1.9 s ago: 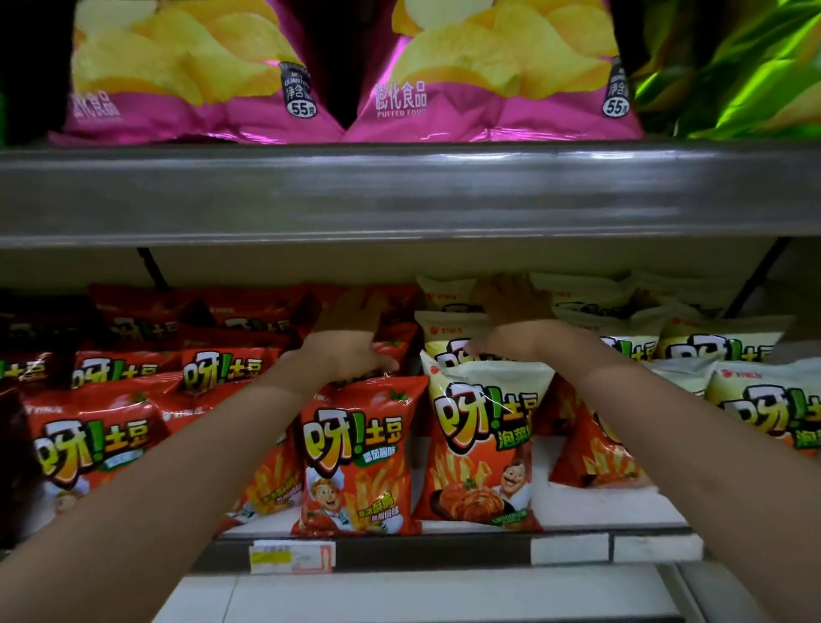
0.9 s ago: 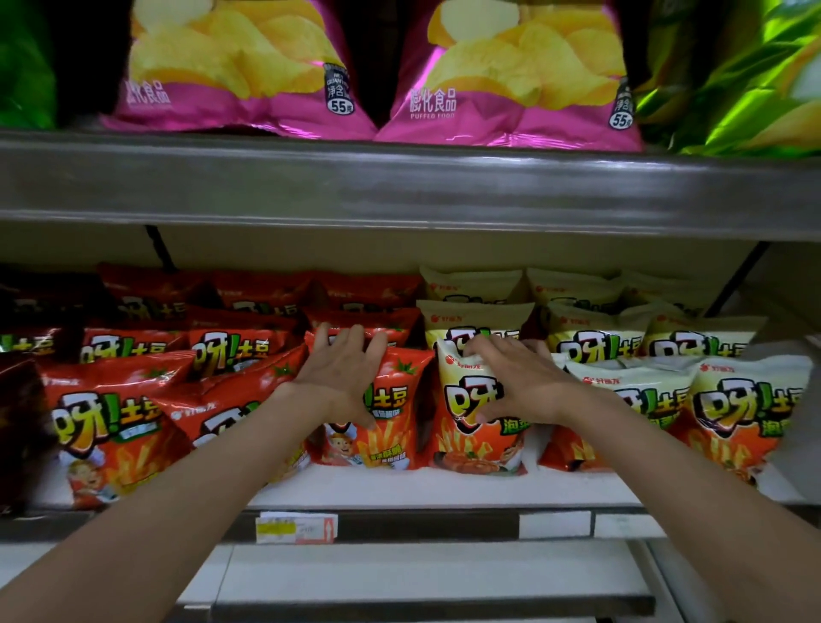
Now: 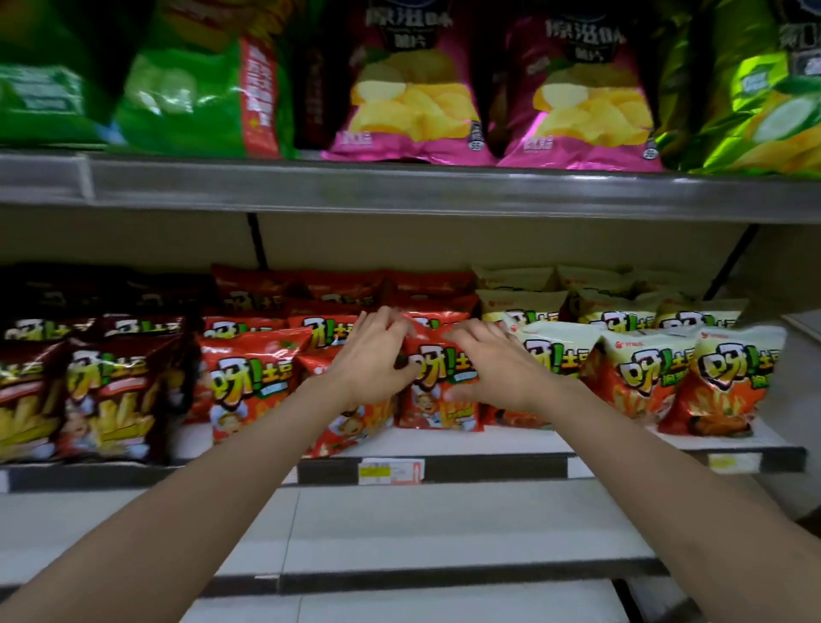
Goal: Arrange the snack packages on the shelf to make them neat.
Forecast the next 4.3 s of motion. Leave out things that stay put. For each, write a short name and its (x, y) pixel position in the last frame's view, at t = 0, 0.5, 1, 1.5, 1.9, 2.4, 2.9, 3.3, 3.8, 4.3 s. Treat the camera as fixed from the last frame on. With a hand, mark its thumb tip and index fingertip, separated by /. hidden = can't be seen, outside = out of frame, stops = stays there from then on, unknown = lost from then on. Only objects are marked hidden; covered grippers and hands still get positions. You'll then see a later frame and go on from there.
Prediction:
red potato stick bag: (250, 382) (250, 382) (250, 382) (250, 382) (263, 390) (264, 393) (247, 384) (258, 383) (238, 385) (254, 380)
red potato stick bag: (346, 405) (346, 405) (346, 405) (346, 405) (346, 405) (343, 393) (325, 375) (318, 375) (255, 396) (218, 381)
red potato stick bag: (241, 331) (241, 331) (235, 347) (251, 327) (241, 317) stops
red potato stick bag: (323, 331) (323, 331) (319, 338) (325, 330) (312, 315) stops
left hand: (423, 360)/(415, 324) (256, 293)/(253, 305) (248, 343)/(249, 332) (261, 332)/(271, 281) (275, 311)/(266, 323) (254, 394)/(274, 322) (232, 382)/(243, 327) (241, 383)/(249, 314) (204, 374)/(205, 347) outside/(6, 353)
right hand: (439, 389)/(438, 325) (328, 324)/(341, 304) (321, 346)/(329, 318) (333, 342)/(338, 286) (306, 331)/(332, 300) (342, 392)/(331, 332) (317, 370)/(328, 320) (309, 375)/(326, 311) (216, 393)/(247, 332) (29, 365)/(77, 333)

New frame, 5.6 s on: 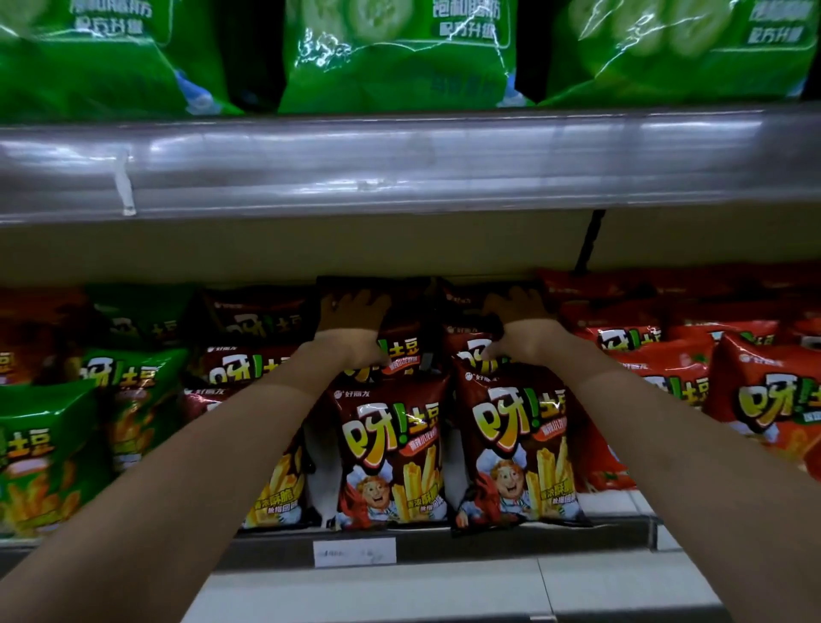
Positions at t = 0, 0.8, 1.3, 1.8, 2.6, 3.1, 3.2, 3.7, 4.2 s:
dark brown potato stick bag: (391, 452) (385, 426) (386, 417) (381, 426) (397, 414) stops
dark brown potato stick bag: (517, 443) (507, 431) (504, 421) (494, 431) (513, 425) stops
green potato stick bag: (135, 401) (135, 401) (135, 401) (135, 401) (135, 401) (135, 401) (127, 419) (158, 415) (153, 406)
dark brown potato stick bag: (246, 367) (246, 367) (246, 367) (246, 367) (246, 367) (246, 367) (235, 395) (258, 392) (253, 393)
left hand: (393, 359)/(387, 293) (405, 444)/(403, 344) (402, 445)/(408, 346) (424, 422)/(391, 333) (172, 415)/(173, 395) (103, 331)/(124, 337) (104, 335)/(122, 338) (125, 367)/(134, 349) (125, 371)/(131, 359)
right hand: (480, 355)/(483, 307) (494, 432)/(487, 356) (488, 428)/(490, 356) (426, 440)/(436, 345) (183, 438)/(215, 375) (197, 340)/(225, 333) (217, 347)/(244, 329) (235, 377)/(276, 348) (237, 382)/(256, 350)

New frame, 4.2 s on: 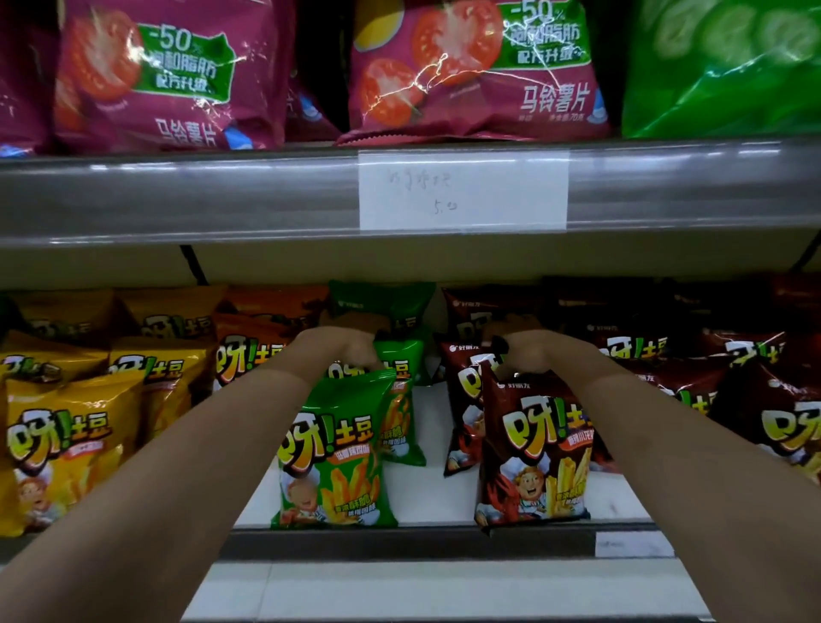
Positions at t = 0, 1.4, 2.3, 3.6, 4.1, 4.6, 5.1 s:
dark brown potato stick bag: (536, 447) (501, 433) (506, 432) (511, 425) stops
green potato stick bag: (336, 450) (380, 427) (383, 429) (391, 422) stops
green potato stick bag: (385, 398) (375, 362) stops
dark brown potato stick bag: (477, 388) (494, 354) (494, 354) (494, 354) hidden hidden hidden
yellow potato stick bag: (71, 447) (71, 447) (71, 447) (71, 447) (68, 456) (86, 456) (46, 464)
left hand: (383, 363)/(367, 353) (412, 439)/(404, 349) (431, 408)/(409, 353) (16, 529)/(36, 465) outside outside outside
right hand: (491, 376)/(487, 346) (493, 424)/(483, 360) (474, 427)/(482, 346) (31, 526)/(93, 435) (26, 450)/(72, 366) (70, 445)/(79, 377) (12, 471)/(26, 375)

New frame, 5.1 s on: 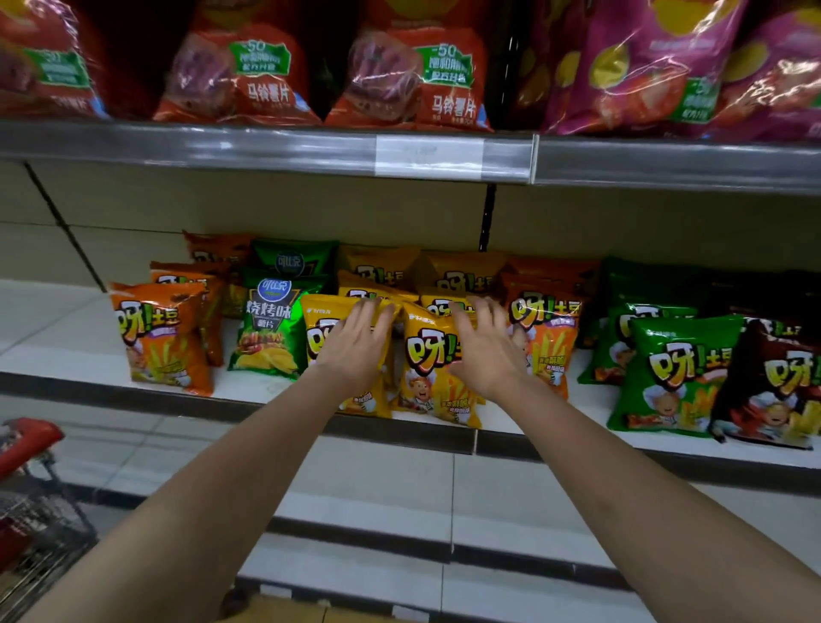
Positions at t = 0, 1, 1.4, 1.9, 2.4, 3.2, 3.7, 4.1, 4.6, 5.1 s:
yellow potato stick bag: (436, 365) (446, 356) (446, 356) (446, 356) (446, 356) (446, 356) (446, 356) (446, 356) (449, 361) (462, 349)
yellow potato stick bag: (455, 311) (455, 311) (455, 311) (455, 311) (457, 310) (461, 308) (460, 315) (456, 302) (456, 290) (456, 290)
orange potato stick bag: (162, 337) (161, 336) (166, 331) (251, 354) (498, 397) (543, 371) (543, 371) (543, 371) (546, 368) (554, 363)
orange potato stick bag: (541, 337) (541, 337) (541, 337) (541, 337) (541, 337) (539, 305) (540, 314) (543, 308) (548, 300) (548, 300)
left hand: (382, 362)/(388, 294) (163, 341)/(158, 266) (174, 335)/(180, 275) (257, 356)/(265, 267) (524, 401)/(526, 311) (469, 286)/(453, 302) (459, 324)/(446, 299) (465, 312)/(449, 307) (488, 340)/(473, 302) (469, 363)/(475, 295)
right hand: (446, 362)/(453, 296) (201, 321)/(208, 287) (218, 315)/(229, 282) (265, 322)/(289, 274) (510, 390)/(520, 330) (544, 300)/(554, 291) (542, 329)/(547, 321) unknown

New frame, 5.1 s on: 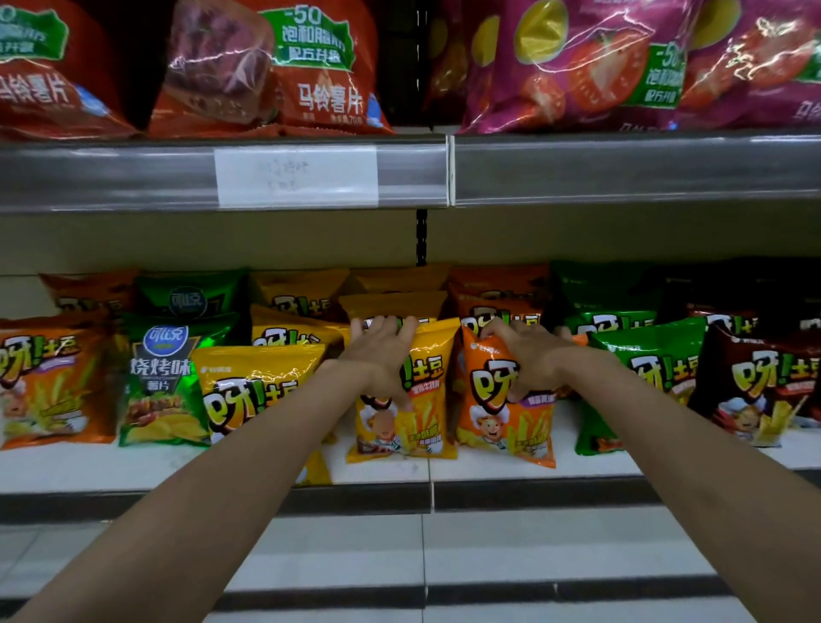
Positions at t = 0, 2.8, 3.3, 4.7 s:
yellow potato stick bag: (263, 411) (263, 411) (256, 417) (271, 395)
yellow potato stick bag: (295, 333) (281, 330) (279, 319) (279, 319)
orange potato stick bag: (54, 383) (54, 383) (54, 383) (29, 382)
green Copico barbecue chip bag: (167, 382) (173, 373) (181, 367) (107, 380)
left hand: (414, 407)/(413, 321) (186, 370)/(189, 308) (184, 379)/(195, 308) (23, 448)/(23, 377)
right hand: (508, 399)/(480, 332) (257, 335)/(287, 301) (237, 405)/(254, 340) (70, 423)/(93, 346)

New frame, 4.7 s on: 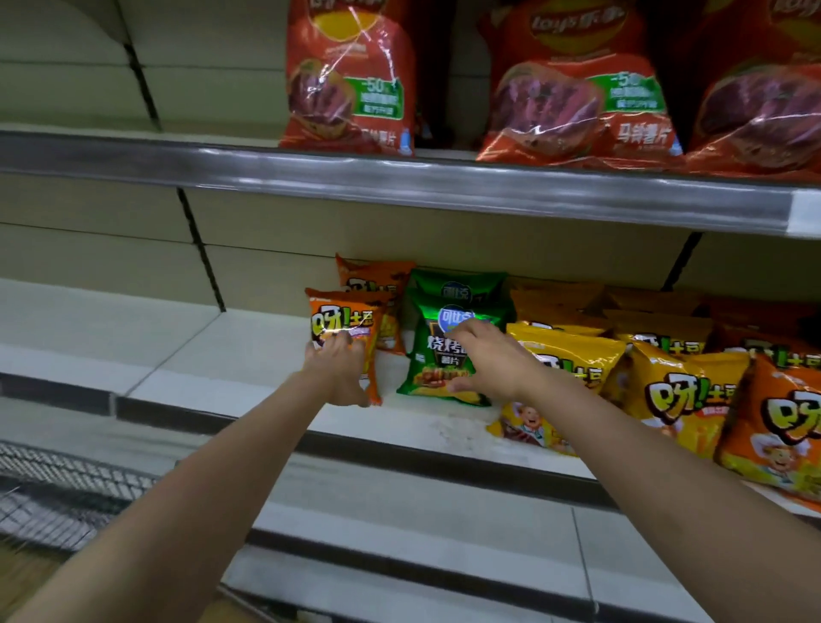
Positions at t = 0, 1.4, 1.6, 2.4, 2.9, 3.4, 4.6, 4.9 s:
orange potato stick bag: (344, 344) (355, 334) stops
red Lay's chip bag: (349, 71) (349, 71) (349, 71) (349, 71) (349, 71) (352, 40) (358, 47) (348, 40)
left hand: (374, 397)/(360, 340) (365, 338)/(363, 283) (372, 339)/(368, 276) (480, 395)/(455, 382) (492, 264)/(451, 235) (306, 70)/(251, 42) (345, 138)/(328, 90) (350, 138)/(311, 90)
right hand: (442, 384)/(443, 324) (435, 352)/(445, 298) (429, 351)/(445, 293) (529, 430)/(554, 367) (589, 316)/(615, 217) (373, 105)/(435, 25) (354, 123)/(401, 76) (347, 116)/(403, 77)

